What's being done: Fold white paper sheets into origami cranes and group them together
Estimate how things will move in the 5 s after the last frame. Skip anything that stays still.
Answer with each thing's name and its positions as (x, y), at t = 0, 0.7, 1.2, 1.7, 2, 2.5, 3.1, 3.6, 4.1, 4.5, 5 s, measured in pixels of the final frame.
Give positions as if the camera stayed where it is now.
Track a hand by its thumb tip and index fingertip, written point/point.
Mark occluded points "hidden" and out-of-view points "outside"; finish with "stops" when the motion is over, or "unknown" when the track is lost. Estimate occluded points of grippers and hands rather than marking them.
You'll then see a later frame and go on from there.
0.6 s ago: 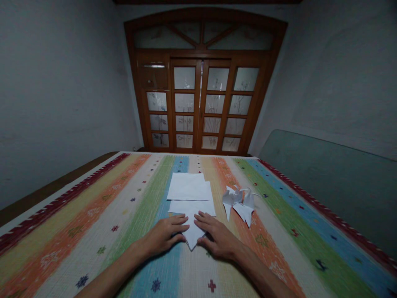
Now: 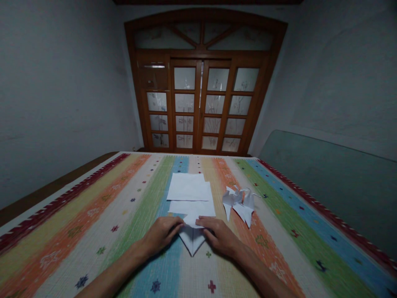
left hand: (182, 226)/(185, 228) (183, 225)/(185, 219) (183, 226)/(187, 214) (183, 229)/(189, 213) (184, 227)/(191, 212) (186, 222)/(187, 207) (183, 225)/(188, 218) (186, 225)/(188, 229) stops
right hand: (203, 232)/(194, 225) (203, 227)/(196, 216) (204, 227)/(196, 213) (203, 228)/(196, 213) (202, 229)/(196, 211) (201, 226)/(200, 207) (204, 228)/(198, 221) (201, 231)/(193, 232) (197, 245)/(189, 245) (199, 246)/(192, 250) (198, 249)/(188, 252)

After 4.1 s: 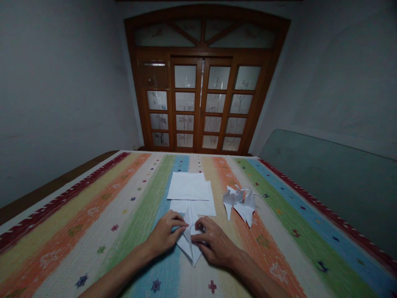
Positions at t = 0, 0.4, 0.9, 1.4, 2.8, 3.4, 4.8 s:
partly folded white origami paper: (190, 234) (190, 235) (189, 235) (192, 235) (192, 235) (192, 236) (192, 244)
left hand: (185, 228)/(191, 228) (184, 229)/(190, 229) (184, 230)/(189, 228) (185, 233)/(192, 229) (181, 242)/(192, 232) (186, 241)/(189, 236) (188, 234)/(196, 224)
right hand: (198, 244)/(190, 245) (200, 245)/(192, 250) (198, 248)/(189, 252) (205, 240)/(194, 242) (204, 243)/(193, 234) (206, 241)/(194, 236) (199, 232)/(195, 229)

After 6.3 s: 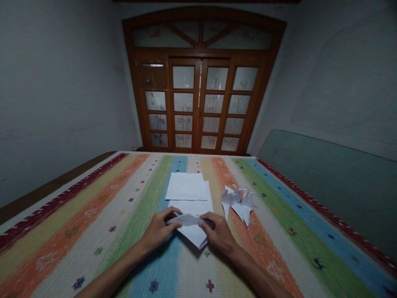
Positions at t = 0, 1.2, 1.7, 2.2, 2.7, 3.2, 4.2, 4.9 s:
partly folded white origami paper: (192, 230) (187, 237) (189, 240) (192, 237) (189, 225) stops
left hand: (181, 224)/(181, 216) (182, 215)/(181, 205) (188, 228)/(187, 212) (185, 233)/(190, 216) (185, 231)/(186, 205) (186, 223)/(178, 215) (185, 224)/(174, 223) (186, 220)/(183, 218)
right hand: (200, 224)/(197, 223) (196, 228)/(192, 231) (200, 226)/(191, 218) (197, 225)/(192, 212) (199, 239)/(194, 206) (195, 225)/(198, 215) (196, 226)/(202, 226) (205, 220)/(197, 224)

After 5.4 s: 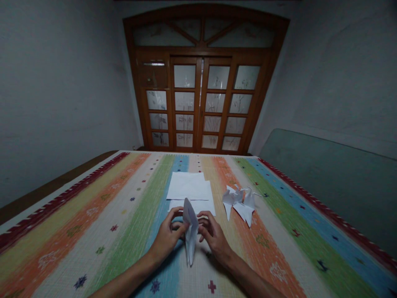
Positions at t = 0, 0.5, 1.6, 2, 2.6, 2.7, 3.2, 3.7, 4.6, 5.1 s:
left hand: (189, 222)/(185, 211) (194, 228)/(191, 216) (191, 228)/(191, 219) (200, 244)/(191, 212) (195, 236)/(191, 217) (193, 232)/(190, 217) (190, 224)/(193, 224) (184, 229)/(191, 219) (192, 226)/(192, 224) (190, 222)/(187, 212)
right hand: (198, 227)/(196, 220) (192, 231)/(193, 215) (196, 229)/(193, 222) (200, 228)/(196, 220) (202, 231)/(201, 225) (202, 231)/(201, 225) (201, 227)/(198, 225) (198, 234)/(192, 226) (200, 222)/(202, 226) (197, 223)/(198, 209)

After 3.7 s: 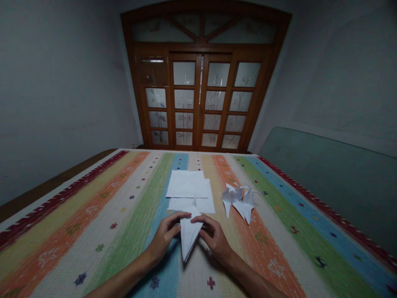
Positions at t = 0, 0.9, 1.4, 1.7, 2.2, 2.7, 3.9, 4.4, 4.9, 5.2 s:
left hand: (183, 227)/(190, 217) (191, 224)/(191, 221) (189, 220)/(186, 210) (190, 223)/(189, 220) (190, 224)/(187, 221) (191, 240)/(189, 242) (188, 221)/(185, 214) (185, 226)/(192, 223) (188, 234)/(192, 237) (189, 245)/(194, 242)
right hand: (197, 232)/(191, 224) (199, 219)/(201, 223) (196, 220)/(198, 207) (195, 223)/(192, 223) (194, 225)/(195, 222) (200, 228)/(198, 228) (197, 222)/(203, 209) (202, 221)/(199, 218) (202, 225)/(194, 225) (201, 229)/(195, 232)

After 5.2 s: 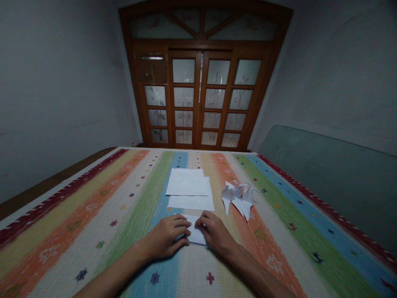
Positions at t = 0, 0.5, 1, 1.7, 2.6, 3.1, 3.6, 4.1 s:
left hand: (189, 241)/(193, 239) (190, 232)/(194, 233) (188, 232)/(191, 232) (189, 232)/(193, 230) (190, 233)/(194, 228) (190, 233)/(199, 226) (189, 237)/(203, 230) (189, 244)/(201, 233)
right hand: (201, 226)/(194, 229) (193, 244)/(193, 236) (197, 230)/(195, 231) (209, 227)/(204, 228) (205, 226)/(199, 226) (206, 230)/(199, 228) (205, 229)/(198, 229) (205, 236)/(197, 227)

